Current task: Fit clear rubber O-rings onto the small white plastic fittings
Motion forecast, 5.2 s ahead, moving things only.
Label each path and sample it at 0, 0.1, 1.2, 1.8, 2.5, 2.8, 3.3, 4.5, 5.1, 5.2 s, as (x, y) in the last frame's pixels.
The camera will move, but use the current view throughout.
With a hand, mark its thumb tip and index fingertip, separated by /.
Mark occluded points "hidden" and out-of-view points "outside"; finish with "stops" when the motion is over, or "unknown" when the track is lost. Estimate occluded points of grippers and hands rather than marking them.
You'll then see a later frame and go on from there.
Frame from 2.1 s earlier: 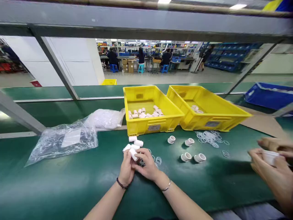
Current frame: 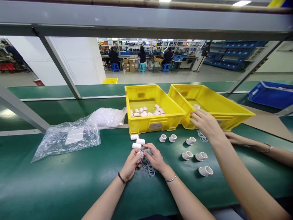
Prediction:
small white plastic fitting: (140, 155) (140, 155) (141, 157) (141, 156) (141, 158) (140, 157) (152, 150) (177, 146) stops
small white plastic fitting: (137, 146) (137, 146) (137, 146) (137, 146) (137, 146) (137, 146) (137, 146) (127, 144) (129, 148) (130, 149)
left hand: (141, 153)/(142, 153) (142, 153)/(142, 153) (142, 158)/(142, 153) (141, 154)/(141, 153) (140, 154)/(141, 154) (140, 153)/(141, 153) (138, 152)/(140, 147) (127, 143)/(126, 141) (134, 149)/(130, 143) (136, 149)/(133, 144)
right hand: (145, 153)/(143, 147) (145, 153)/(143, 147) (145, 153)/(145, 151) (145, 155)/(143, 154) unknown

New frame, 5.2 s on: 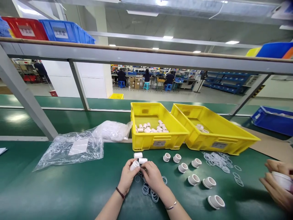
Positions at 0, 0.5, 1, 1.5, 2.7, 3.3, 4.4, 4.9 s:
small white plastic fitting: (134, 166) (138, 168) (139, 171) (141, 174) (138, 170) (152, 158) (163, 162) (163, 162)
small white plastic fitting: (143, 161) (143, 161) (143, 161) (143, 161) (143, 161) (143, 161) (139, 163) (137, 164)
left hand: (140, 166)/(137, 161) (141, 168)/(141, 166) (143, 171)/(142, 167) (144, 175)/(144, 174) (137, 165)/(139, 164) (141, 168)/(140, 161) (138, 167)/(138, 163) (136, 164)/(133, 162)
right hand: (143, 169)/(142, 170) (145, 167)/(142, 167) (144, 168)/(142, 166) (144, 167)/(142, 165) (143, 166)/(142, 166) (154, 161)/(156, 155) (145, 171)/(142, 169) (144, 171)/(142, 170)

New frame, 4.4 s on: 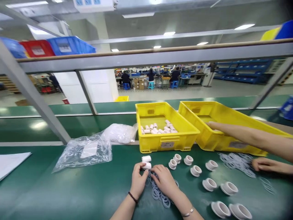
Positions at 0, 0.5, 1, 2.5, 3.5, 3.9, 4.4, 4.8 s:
small white plastic fitting: (147, 166) (144, 167) (144, 168) (149, 173) (149, 176) (147, 173) (147, 166) (158, 160)
left hand: (147, 170)/(146, 166) (143, 167)/(140, 164) (148, 172)/(144, 164) (154, 176)/(151, 168) (150, 177)/(150, 171) (146, 171)/(147, 168) (144, 167)/(146, 167) (149, 172)/(147, 163)
right hand: (153, 175)/(151, 173) (152, 174)/(151, 173) (153, 175)/(151, 173) (155, 170)/(152, 171) (153, 169)/(153, 171) (151, 170)/(150, 168) (152, 173)/(153, 165) (162, 165)/(163, 163)

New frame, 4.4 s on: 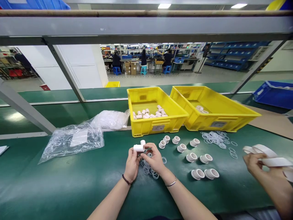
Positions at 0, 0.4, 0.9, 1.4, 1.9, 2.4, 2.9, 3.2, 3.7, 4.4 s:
small white plastic fitting: (139, 149) (149, 142) (158, 142) (170, 136) stops
small white plastic fitting: (143, 143) (143, 143) (143, 143) (143, 143) (137, 144) (134, 149) (136, 150) (136, 151) (139, 154) (142, 159)
left hand: (135, 150)/(138, 149) (141, 153)/(139, 146) (138, 152)/(140, 151) (138, 151)/(140, 151) (138, 150)/(136, 144) (136, 148)/(135, 143) (138, 149)/(137, 145) (138, 150)/(138, 146) (144, 156)/(143, 151) (146, 162)/(144, 159)
right hand: (143, 154)/(144, 147) (153, 146)/(154, 145) (157, 144)/(156, 141) (157, 142)/(157, 136) (147, 151)/(144, 148) (146, 153)/(144, 152) (145, 156)/(146, 154) (146, 152)/(146, 154) (145, 151)/(144, 153) (143, 151)/(145, 150)

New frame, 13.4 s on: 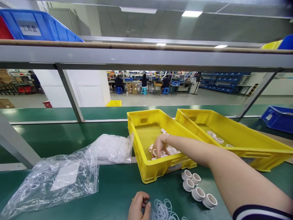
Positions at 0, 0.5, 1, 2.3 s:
handful of white plastic fittings: (158, 153) (156, 154) (162, 143) (137, 190)
left hand: (149, 201)/(150, 201) (149, 201)/(150, 200) (148, 205)/(151, 202) (137, 200)/(131, 181)
right hand: (161, 158)/(157, 159) (164, 166)/(156, 164) (166, 152)/(156, 145) (135, 196)/(134, 180)

